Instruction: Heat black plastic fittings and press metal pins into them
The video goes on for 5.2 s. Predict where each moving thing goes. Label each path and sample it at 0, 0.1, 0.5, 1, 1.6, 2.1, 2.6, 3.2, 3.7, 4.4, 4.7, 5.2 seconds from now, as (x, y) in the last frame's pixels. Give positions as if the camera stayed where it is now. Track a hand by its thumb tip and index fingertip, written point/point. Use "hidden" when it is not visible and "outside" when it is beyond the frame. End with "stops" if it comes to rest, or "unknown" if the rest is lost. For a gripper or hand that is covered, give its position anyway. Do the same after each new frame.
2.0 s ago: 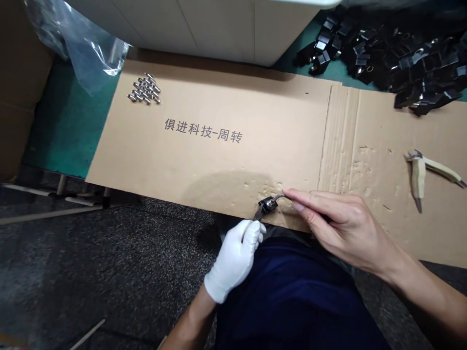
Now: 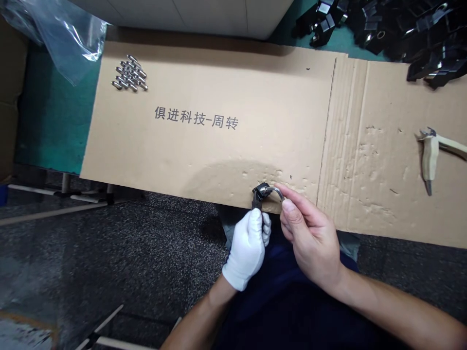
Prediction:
small metal pin: (266, 192) (265, 192) (265, 191) (265, 192) (266, 191) (270, 191) (269, 189) (269, 189) (275, 193) (277, 192) (281, 191) (286, 170)
metal hex key: hidden hidden (282, 195) (281, 196) (281, 194) (289, 193) (289, 186) (288, 181) (288, 179) (291, 182) (296, 184) (309, 179)
left hand: (259, 206)/(269, 228) (260, 207)/(269, 229) (260, 208)/(269, 229) (261, 209)/(270, 229) (262, 212)/(271, 228) (260, 213)/(265, 228) (259, 213)/(260, 225) (258, 212)/(257, 224) (257, 212)/(255, 221) (254, 213)/(257, 225) (254, 213)/(258, 224) (253, 211)/(261, 224)

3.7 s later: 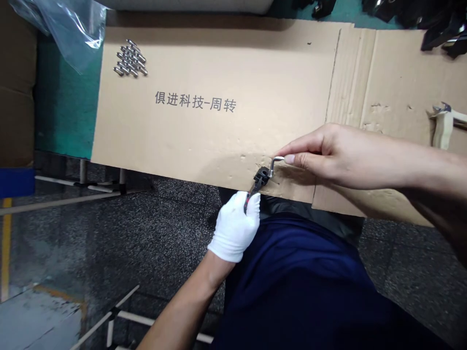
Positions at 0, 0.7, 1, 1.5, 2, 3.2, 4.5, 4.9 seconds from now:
small metal pin: (270, 173) (272, 172) (276, 171) (281, 151) (262, 156) (134, 68) hidden hidden
metal hex key: (283, 158) (286, 162) (291, 163) (304, 159) (284, 158) hidden (284, 86) (281, 89)
left hand: (255, 195)/(253, 205) (252, 196)/(255, 209) (252, 196)/(256, 209) (250, 194)/(259, 208) (241, 190)/(263, 210) unknown
right hand: (284, 166)/(271, 174) (284, 162)/(283, 176) (291, 161)/(283, 174) (297, 152)/(292, 167) (277, 149)/(271, 165) (128, 68)/(141, 68) (289, 92)/(279, 101) unknown

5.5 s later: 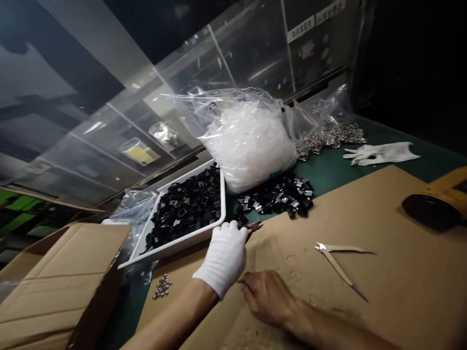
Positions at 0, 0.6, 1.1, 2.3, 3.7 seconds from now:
red-handled pliers: (250, 227) (276, 203) (278, 201) hidden (234, 343)
metal hex key: (240, 282) (241, 280) (241, 280) hidden (274, 274)
yellow heat gun: (447, 199) (447, 199) (447, 199) hidden outside
left hand: (241, 244)/(245, 240) (269, 204)/(268, 207) (271, 204)/(270, 206) (279, 214)/(277, 213) (219, 344)/(246, 334)
right hand: (242, 291)/(245, 286) (242, 292)/(245, 286) (241, 294)/(244, 286) (244, 292)/(244, 296) (460, 237)/outside

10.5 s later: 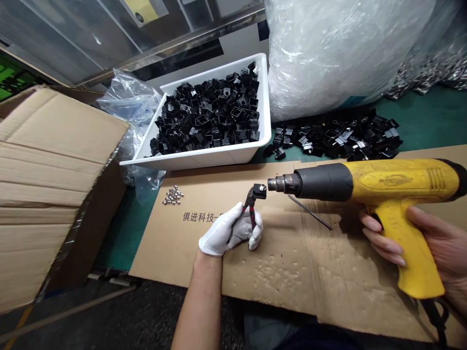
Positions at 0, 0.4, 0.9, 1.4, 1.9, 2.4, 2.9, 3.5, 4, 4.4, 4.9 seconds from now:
red-handled pliers: (250, 208) (250, 208) (250, 209) (250, 209) (247, 212) (247, 216) (245, 222) (248, 207) (253, 214) (259, 216) (252, 212)
black plastic fitting with pin: (260, 192) (261, 193) (261, 193) (262, 194) (259, 196) (259, 200) (258, 209) (257, 190) (250, 193) (259, 195) (252, 192)
left hand: (242, 201)/(260, 224) (242, 203)/(260, 225) (242, 203)/(261, 226) (242, 203)/(261, 227) (241, 205)/(258, 234) (240, 207)/(255, 239) (238, 212)/(252, 250) (239, 203)/(258, 227) (250, 221)/(268, 225) (260, 224)/(271, 223) (247, 216)/(266, 220)
right hand: (407, 215)/(372, 217) (406, 215)/(370, 215) (405, 215)/(371, 214) (406, 215)/(368, 213) (408, 214)/(372, 217) (408, 215)/(370, 217) (405, 218)/(372, 223) (406, 217)/(370, 220) (408, 216)/(375, 221) (408, 216)/(373, 222) (410, 212)/(379, 224)

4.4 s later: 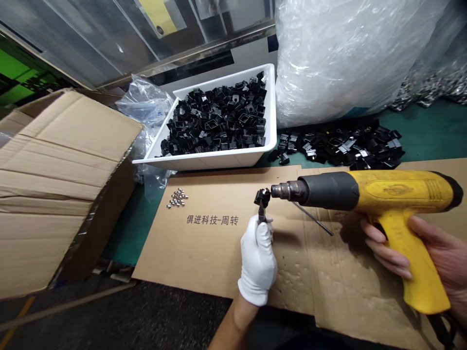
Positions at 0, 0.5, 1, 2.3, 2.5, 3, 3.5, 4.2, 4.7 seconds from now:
red-handled pliers: (262, 218) (256, 213) (254, 203) (260, 221) stops
black plastic fitting with pin: (263, 197) (257, 194) (256, 183) (262, 199) stops
left hand: (264, 225)/(273, 225) (251, 217)/(269, 222) (249, 203)/(264, 211) (261, 227)/(268, 222) (262, 228)/(269, 222) stops

